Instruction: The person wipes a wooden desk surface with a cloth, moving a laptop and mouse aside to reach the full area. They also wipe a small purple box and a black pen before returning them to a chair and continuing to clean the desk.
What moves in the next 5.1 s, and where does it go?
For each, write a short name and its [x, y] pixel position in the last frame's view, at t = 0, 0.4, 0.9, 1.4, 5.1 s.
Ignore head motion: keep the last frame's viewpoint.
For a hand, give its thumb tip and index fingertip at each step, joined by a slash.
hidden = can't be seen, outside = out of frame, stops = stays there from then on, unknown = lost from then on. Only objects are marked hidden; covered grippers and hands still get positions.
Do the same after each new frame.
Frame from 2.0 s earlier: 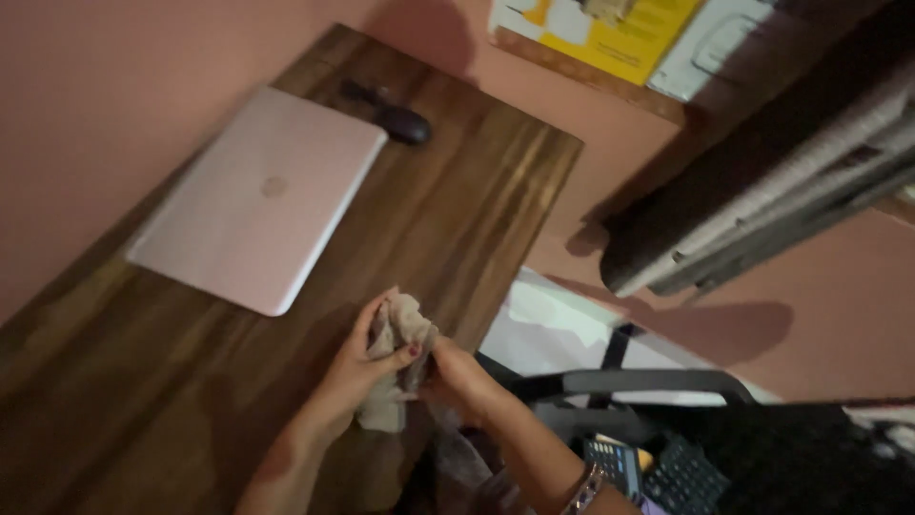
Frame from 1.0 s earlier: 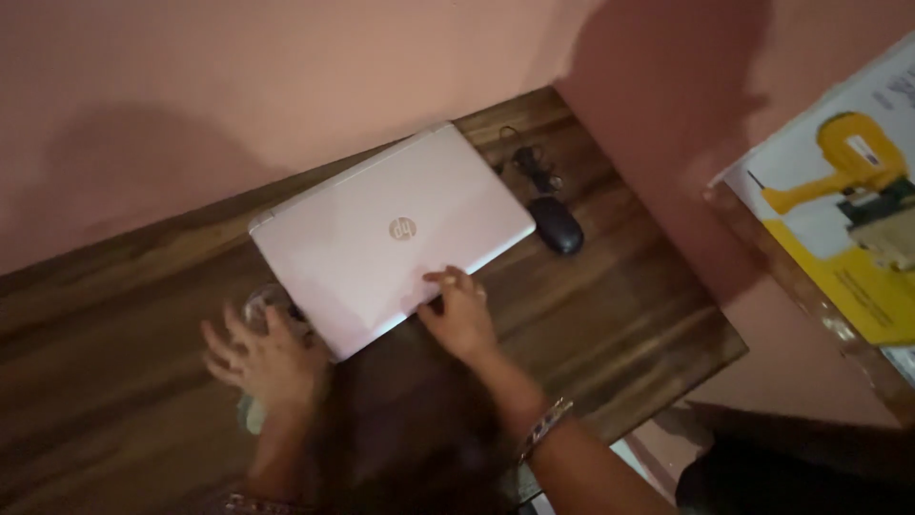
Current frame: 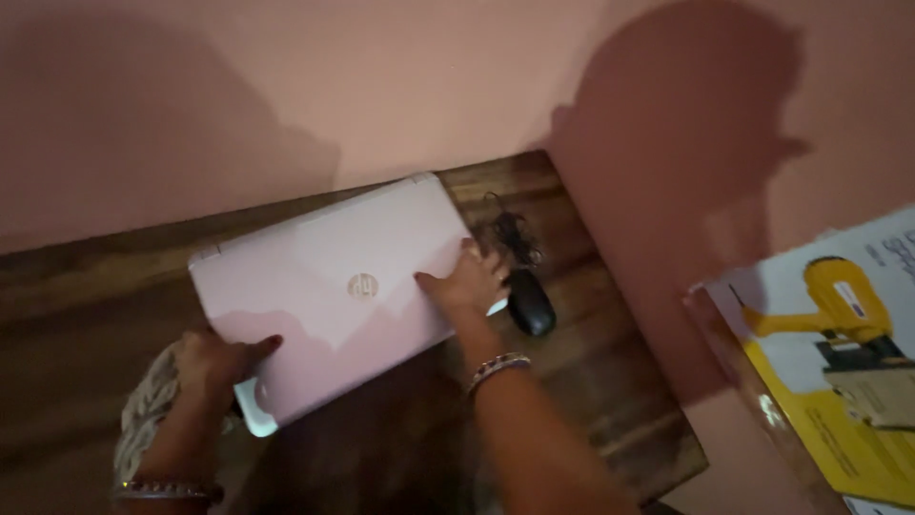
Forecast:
pale pink HP laptop: [355, 292] [338, 293] [331, 288] [281, 322] outside
black wired mouse: [530, 302] [530, 302] [530, 302] [530, 302] [352, 458]
left hand: [277, 343]/[205, 342] [260, 342]/[232, 348] [217, 324]/[215, 324] [133, 346]/[113, 370] outside
right hand: [417, 280]/[468, 243] [414, 278]/[482, 233] [414, 270]/[474, 243] [400, 274]/[448, 262] [286, 446]/[307, 418]

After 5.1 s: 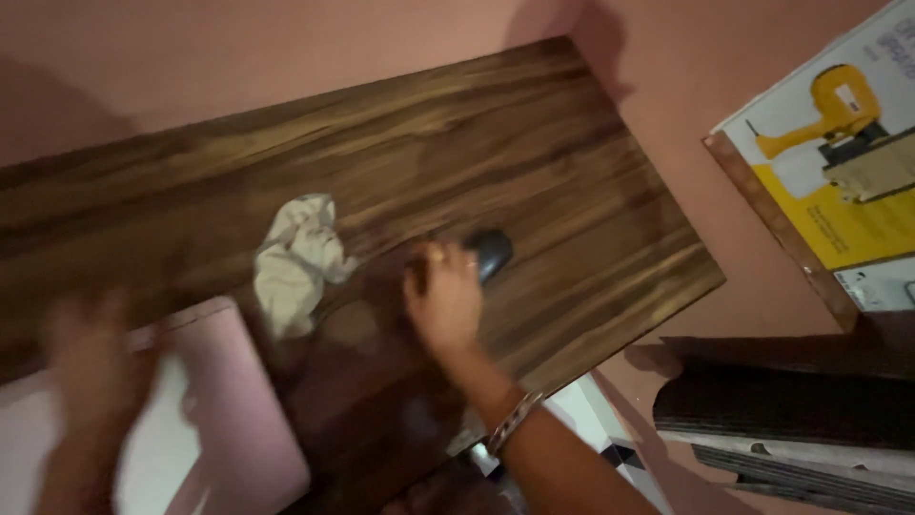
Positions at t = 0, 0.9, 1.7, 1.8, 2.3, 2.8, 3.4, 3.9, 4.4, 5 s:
beige cleaning cloth: [297, 263] [354, 207] [472, 225] [440, 204] [529, 221] [467, 120] [529, 284] [533, 273] [521, 268] [521, 268]
black wired mouse: [486, 255] [451, 281] [431, 305] stops
left hand: [138, 342]/[93, 311] [360, 248]/[369, 206] [446, 243]/[465, 234] [415, 198]/[421, 184] [505, 233]/[527, 229] [474, 148]/[473, 135] [547, 325]/[561, 314] [543, 338]/[565, 284] [371, 363]/[387, 330] [79, 430]/[78, 399]
right hand: [410, 274]/[423, 253] [429, 314]/[442, 263] [491, 258]/[503, 240] [496, 256]/[511, 230] [501, 262]/[519, 227] [519, 260]/[532, 233] [601, 274]/[600, 264] [561, 299]/[565, 286] [444, 317]/[466, 290] [306, 304]/[321, 264]

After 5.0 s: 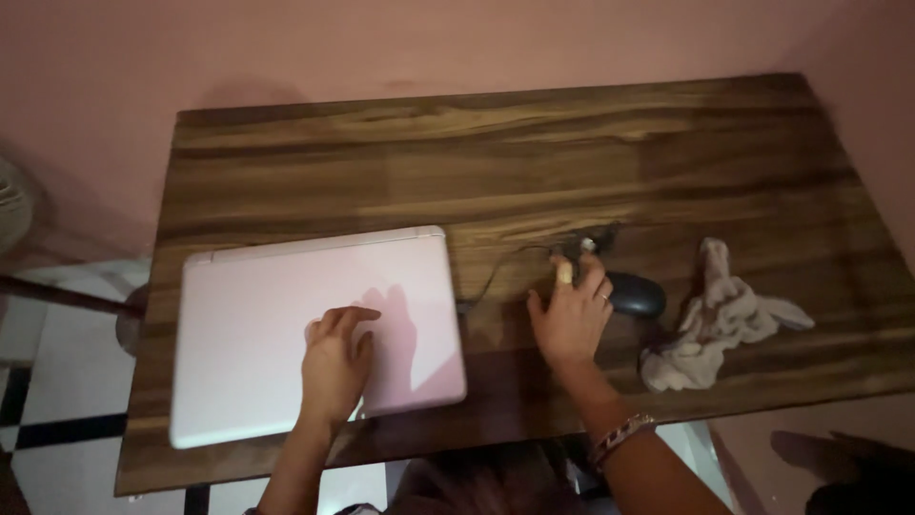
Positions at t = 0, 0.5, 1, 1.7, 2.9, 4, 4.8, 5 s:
pale pink HP laptop: [315, 332] [328, 324] [340, 324] [400, 310] [409, 266] [428, 269] [519, 237] [570, 222]
black wired mouse: [632, 295] [632, 295] [632, 295] [632, 295] [666, 267] [472, 289] [566, 258] [618, 242]
left hand: [368, 338]/[374, 314] [248, 332]/[197, 317] [221, 315]/[197, 343] [288, 305]/[286, 311] [323, 276]/[322, 294] [348, 289]/[346, 279] [441, 222]/[437, 227] [499, 199]/[496, 207]
right hand: [532, 296]/[557, 264] [442, 292]/[465, 281] [442, 280]/[479, 276] [529, 266]/[539, 277] [630, 264]/[701, 222] [582, 198]/[621, 207] [642, 227]/[667, 249] [687, 227]/[701, 250]

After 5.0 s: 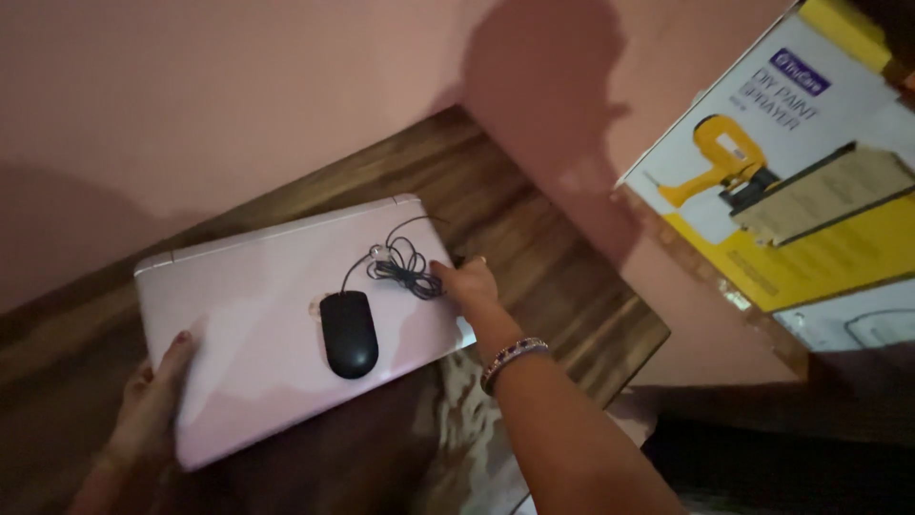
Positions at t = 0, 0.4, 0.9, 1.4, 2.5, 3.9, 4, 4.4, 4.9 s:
beige cleaning cloth: [467, 422] [467, 422] [467, 422] [467, 422] [444, 402] [151, 454] [176, 452] outside outside
pale pink HP laptop: [305, 318] [326, 280] [332, 275] [331, 274] [334, 245] stops
black wired mouse: [347, 333] [363, 299] [375, 288] [373, 285] [492, 296] [521, 279] stops
left hand: [186, 343]/[201, 343] [210, 303]/[203, 331] [226, 302]/[192, 322] [215, 306]/[201, 328] [481, 420]/[456, 369] outside/[138, 506] outside outside outside
right hand: [431, 265]/[461, 275] [443, 245]/[470, 248] [441, 230]/[470, 233] [445, 222]/[473, 224] [478, 321]/[494, 279] [176, 514]/[161, 476] outside/[125, 498] outside outside

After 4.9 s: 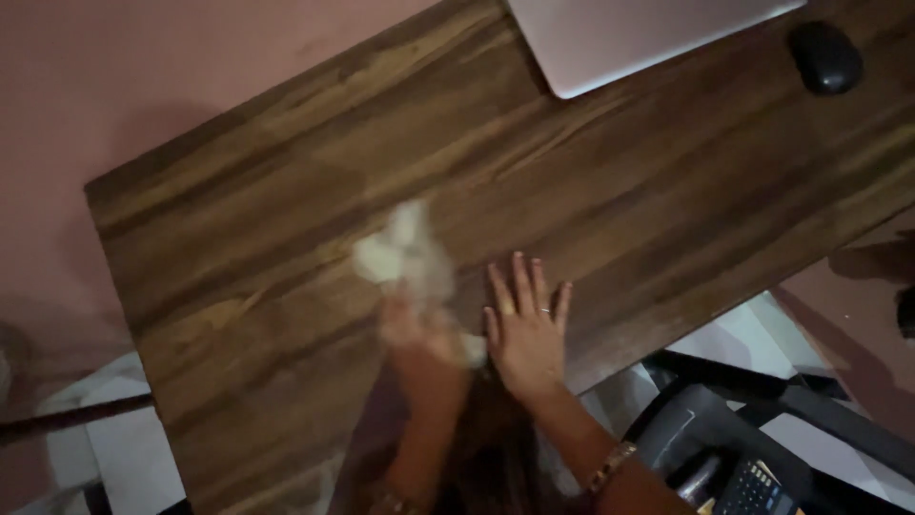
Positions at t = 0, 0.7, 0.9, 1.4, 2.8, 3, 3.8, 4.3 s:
beige cleaning cloth: [410, 269] [292, 463] [374, 457] [605, 468] outside [899, 465] [904, 479] [904, 479]
left hand: [444, 316]/[430, 290] outside/[285, 489] outside/[386, 480] outside outside outside outside outside
right hand: [487, 309]/[495, 265] [484, 467]/[500, 418] [478, 508]/[489, 461] outside/[619, 498] outside outside outside outside

